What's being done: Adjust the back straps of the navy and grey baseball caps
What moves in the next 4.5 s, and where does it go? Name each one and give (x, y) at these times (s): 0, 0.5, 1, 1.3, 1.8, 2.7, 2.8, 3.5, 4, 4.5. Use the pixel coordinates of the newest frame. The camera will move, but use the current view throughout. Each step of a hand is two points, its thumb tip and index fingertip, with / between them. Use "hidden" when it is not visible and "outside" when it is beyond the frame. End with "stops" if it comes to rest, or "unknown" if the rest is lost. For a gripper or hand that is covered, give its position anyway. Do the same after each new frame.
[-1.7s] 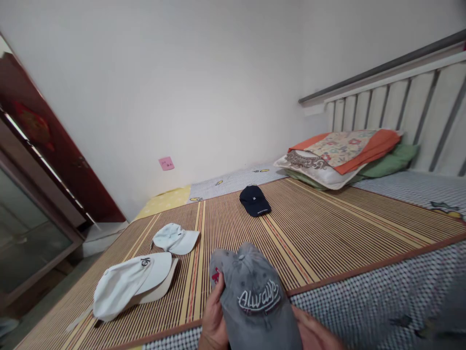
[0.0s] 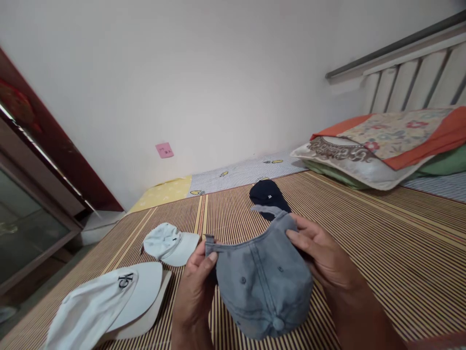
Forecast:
grey baseball cap: (262, 282) (270, 300) (290, 312) (293, 306) (297, 309) (296, 311) (295, 312) (291, 312) (285, 305) (277, 307)
left hand: (219, 251)/(219, 241) (228, 249)/(226, 250) (250, 251)/(251, 251) (254, 248)/(256, 248) (264, 255)/(261, 259) (260, 255)/(255, 258) (258, 254)/(255, 258) (256, 255)/(254, 258) (249, 253)/(247, 254) (247, 258)/(245, 261)
right hand: (282, 229)/(276, 226) (280, 219)/(273, 220) (276, 221)/(267, 221) (267, 226)/(261, 228) (271, 224)/(266, 225) (266, 241)/(262, 239) (267, 239)/(262, 237) (266, 237)/(263, 236) (266, 233)/(263, 232) (258, 241)/(256, 239)

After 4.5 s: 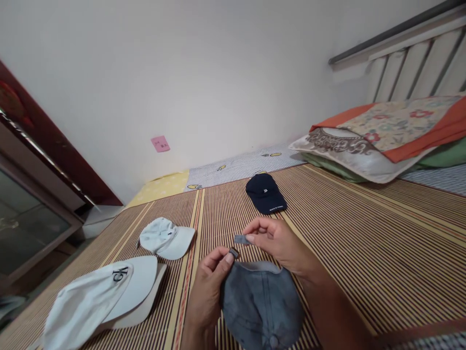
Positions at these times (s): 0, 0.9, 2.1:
left hand: (234, 254)/(233, 257) (234, 256)/(236, 258) (236, 256)/(236, 268)
right hand: (246, 237)/(244, 235) (243, 248)/(244, 249) (242, 256)/(244, 257)

